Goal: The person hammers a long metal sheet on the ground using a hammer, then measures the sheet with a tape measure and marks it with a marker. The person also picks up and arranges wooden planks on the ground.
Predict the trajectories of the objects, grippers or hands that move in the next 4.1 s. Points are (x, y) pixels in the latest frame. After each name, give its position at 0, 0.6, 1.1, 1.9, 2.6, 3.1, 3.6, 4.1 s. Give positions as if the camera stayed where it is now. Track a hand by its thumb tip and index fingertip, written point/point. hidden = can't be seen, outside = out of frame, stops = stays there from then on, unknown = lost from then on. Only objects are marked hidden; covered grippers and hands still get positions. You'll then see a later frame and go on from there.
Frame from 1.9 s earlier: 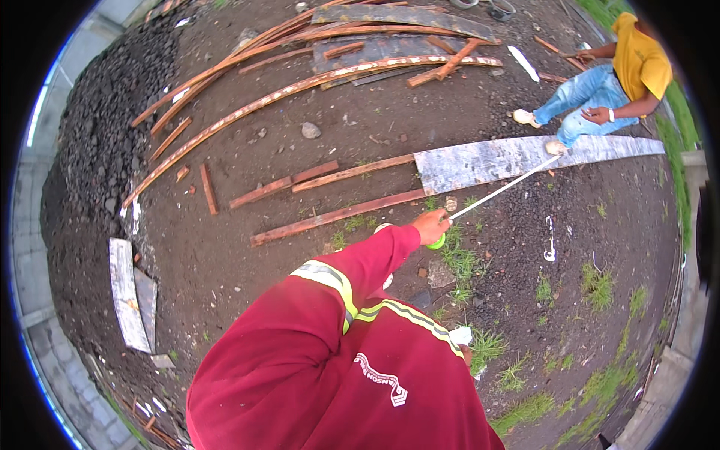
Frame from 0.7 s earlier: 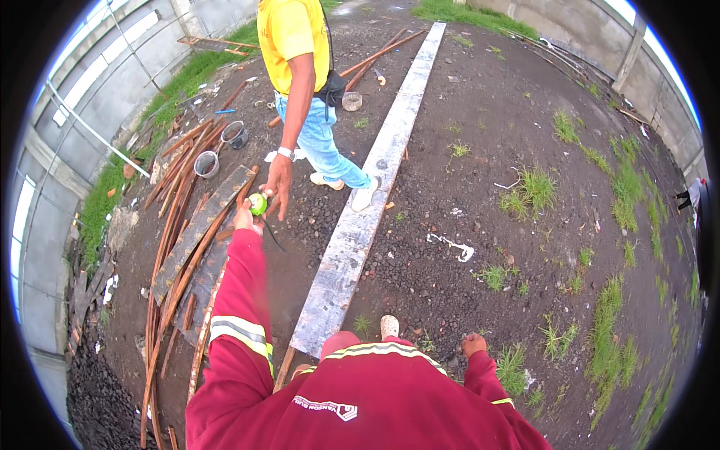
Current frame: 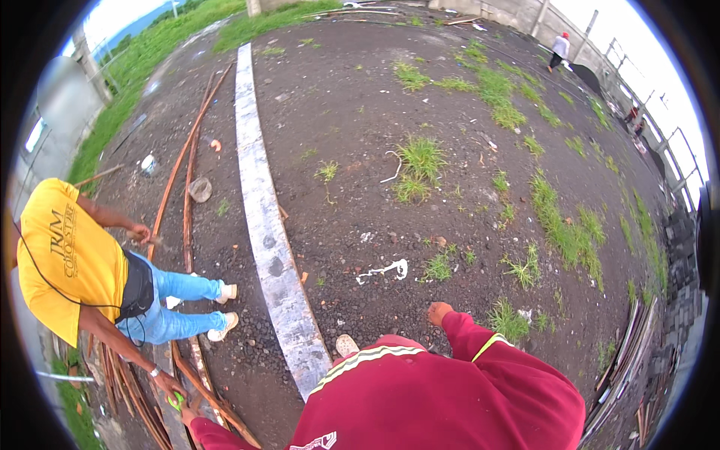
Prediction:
hand saw with orange handle: (215, 143) (215, 143) (215, 143) (215, 143) (215, 143) (215, 143) (220, 134) (218, 104)
left hand: (176, 399)/(185, 403) (279, 332)/(282, 343) (261, 260)/(259, 265) (224, 166)/(221, 173) (226, 147)/(220, 153) (212, 144)/(210, 151) (215, 139)/(214, 147) (218, 155)/(219, 165)
right hand: (429, 315)/(430, 314) (428, 263)/(431, 265) (346, 150)/(347, 150) (321, 134)/(324, 136) (234, 131)/(236, 133) (225, 156)/(231, 154) (232, 136)/(233, 135) (234, 94)/(233, 96)

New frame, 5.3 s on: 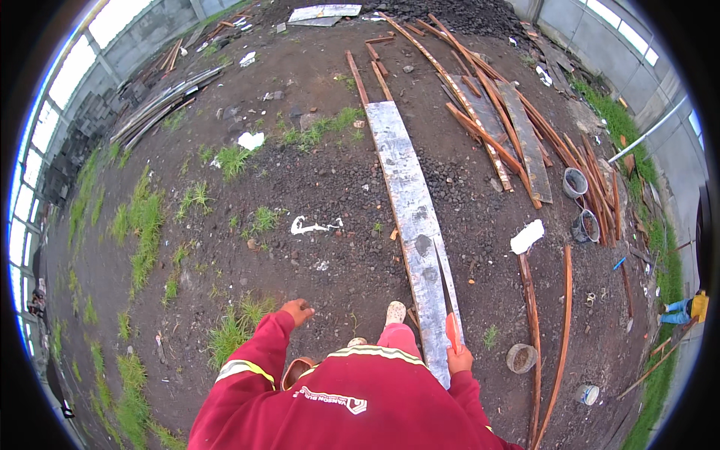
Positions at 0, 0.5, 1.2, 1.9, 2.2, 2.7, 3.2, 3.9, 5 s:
hand saw with orange handle: (450, 306) (422, 209) (402, 157) (375, 81) (367, 83) (356, 66) (340, 53) (319, 58) (319, 81)
left hand: (313, 310)/(305, 305) (276, 315)/(270, 320) (246, 139)/(243, 142) (247, 131)/(244, 137) (249, 90)/(244, 93) (286, 35)/(287, 33) (306, 24)/(310, 23) (346, 23)/(355, 23) (366, 50)/(368, 52)
right hand: (449, 347)/(452, 349) (433, 236)/(438, 240) (403, 165)/(411, 173) (372, 80)/(378, 85) (361, 80)/(366, 86) (350, 61)/(354, 68) (336, 48)/(329, 55) (314, 53)/(308, 58) (346, 69)/(351, 69)

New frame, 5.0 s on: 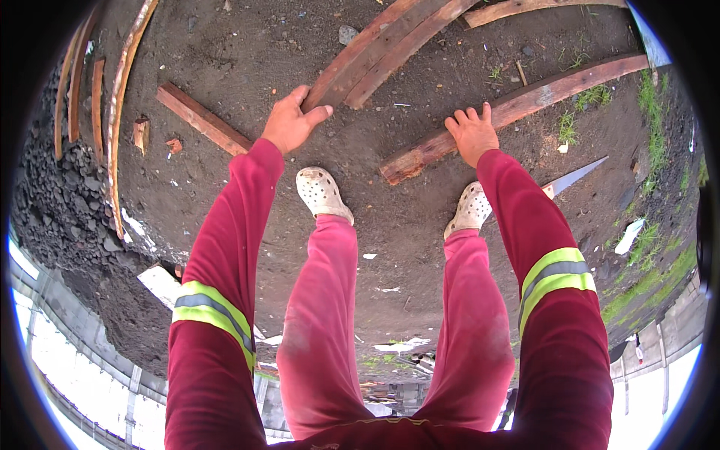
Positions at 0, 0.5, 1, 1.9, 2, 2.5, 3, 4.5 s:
hand saw with orange handle: (560, 184) (560, 184) (560, 184) (560, 184) (560, 184) (552, 193) (574, 230) (441, 218)
short overlapping joined wooden planks: (380, 47) (316, 82) (430, 95) (419, 83) stops
long reddish wooden beam: (520, 105) (530, 121) (533, 116) (535, 81) (535, 81) (526, 76) (527, 67) (531, 74)
left hand: (326, 110)/(313, 103) (317, 188)/(310, 177) (451, 218)/(429, 193) (352, 249)/(315, 216) (367, 217)/(330, 187) (394, 149)/(366, 126) (392, 124)/(364, 112) (395, 131)/(369, 127)
right hand: (466, 137)/(453, 120) (483, 155)/(465, 138) (483, 151)/(469, 136) (524, 235)/(539, 228) (523, 223)/(537, 216) (512, 188)/(531, 194) (541, 224)/(545, 221) (451, 225)/(455, 222)

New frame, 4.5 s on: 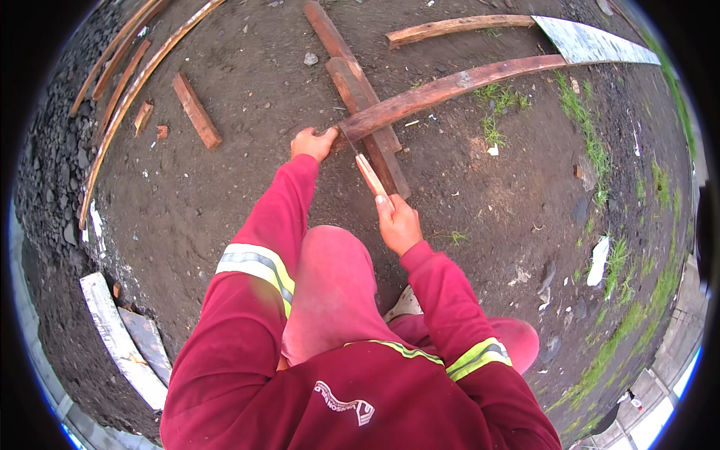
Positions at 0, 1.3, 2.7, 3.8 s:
hand saw with orange handle: (362, 164) (369, 162) (370, 168) (394, 202)
left hand: (333, 129)/(314, 136) (336, 127)/(315, 133) (317, 129)/(311, 135) (318, 128)/(316, 133)
right hand: (379, 199)/(386, 207) (387, 195)/(397, 201) (388, 206)/(393, 189) (412, 246)/(418, 225)

